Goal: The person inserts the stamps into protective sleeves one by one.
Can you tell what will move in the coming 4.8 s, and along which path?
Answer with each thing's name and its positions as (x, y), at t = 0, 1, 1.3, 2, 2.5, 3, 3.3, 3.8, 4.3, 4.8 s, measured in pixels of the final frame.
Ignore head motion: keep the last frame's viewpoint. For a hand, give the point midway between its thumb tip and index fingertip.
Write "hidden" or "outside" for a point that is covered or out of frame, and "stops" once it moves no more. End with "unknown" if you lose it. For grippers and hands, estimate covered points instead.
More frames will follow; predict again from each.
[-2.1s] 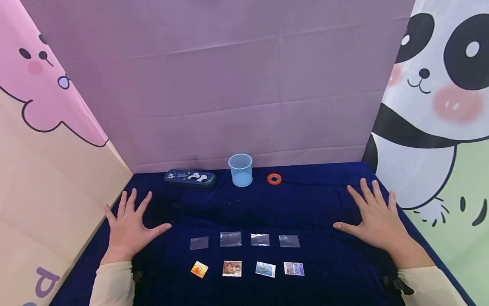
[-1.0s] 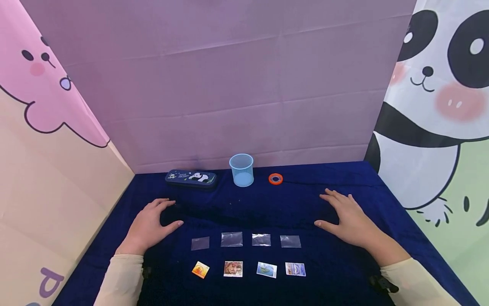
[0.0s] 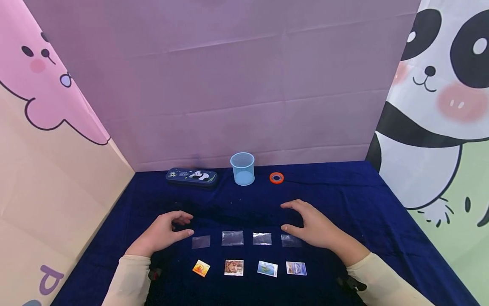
clear plastic sleeve: (201, 241) (201, 241) (201, 241) (199, 242) (200, 241) (194, 230) (187, 223) (180, 218) (177, 216) (176, 216)
left hand: (204, 221) (209, 234) (208, 236) (207, 237) (206, 236) (200, 226) (195, 221) (187, 216) stops
right hand: (289, 214) (258, 232) (252, 233) (243, 236) (235, 239) (230, 246) (225, 249) (218, 256) (220, 257) (217, 260)

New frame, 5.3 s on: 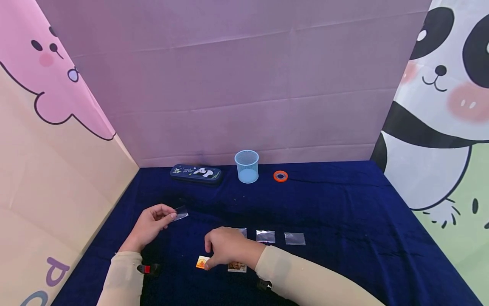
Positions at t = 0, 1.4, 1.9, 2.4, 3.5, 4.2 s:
yellow-orange stamp: (204, 263) (226, 229) (245, 210) (258, 195) (278, 177) (276, 178)
clear plastic sleeve: (180, 212) (185, 213) (196, 204) (218, 188) (245, 180) (248, 181)
left hand: (187, 211) (192, 209) (203, 200) (222, 186) (247, 179) (249, 180)
right hand: (219, 256) (238, 224) (257, 206) (270, 192) (290, 174) (288, 175)

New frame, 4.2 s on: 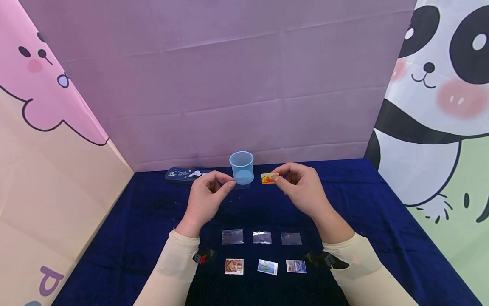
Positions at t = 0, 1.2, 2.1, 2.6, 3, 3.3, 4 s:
yellow-orange stamp: (270, 178) (266, 178) (261, 181) (259, 183) stops
right hand: (281, 175) (278, 176) (274, 179) (273, 182) stops

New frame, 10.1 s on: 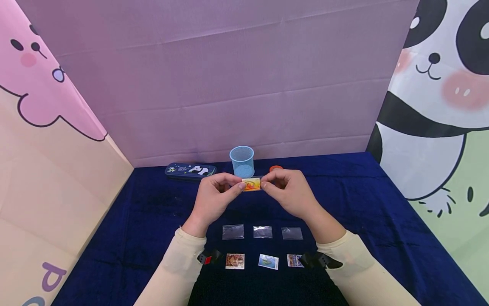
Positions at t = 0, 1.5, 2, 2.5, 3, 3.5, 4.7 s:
yellow-orange stamp: (251, 184) (226, 192) (209, 202) (205, 211) (203, 219) (201, 226) (197, 230)
clear plastic sleeve: (252, 184) (229, 191) (211, 201) (206, 210) (204, 219) (202, 226) (199, 230)
left hand: (253, 183) (230, 189) (214, 199) (210, 208) (208, 214) (207, 219) (203, 223)
right hand: (270, 183) (264, 199) (258, 215) (255, 224) (251, 234) (250, 243) (248, 255)

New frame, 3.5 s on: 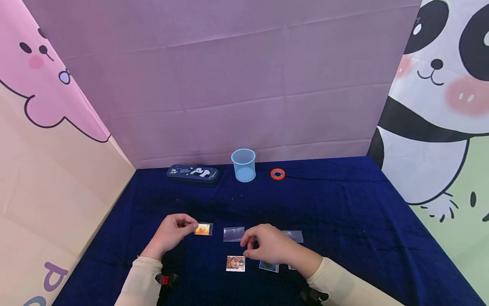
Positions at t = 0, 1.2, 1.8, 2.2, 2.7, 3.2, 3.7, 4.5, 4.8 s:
brown and red stamp: (235, 263) (236, 264) (237, 264) (238, 264) (241, 254) (252, 237) (260, 219) (267, 209) (269, 205)
clear plastic sleeve: (234, 234) (234, 234) (234, 234) (234, 234) (234, 234) (234, 234) (234, 234) (234, 226) (232, 215)
left hand: (208, 222) (204, 227) (204, 226) (204, 225) (212, 221) (223, 221) (234, 224) (235, 224) (235, 214)
right hand: (252, 247) (250, 259) (251, 259) (254, 256) (258, 248) (266, 230) (275, 214) (281, 204) (283, 201)

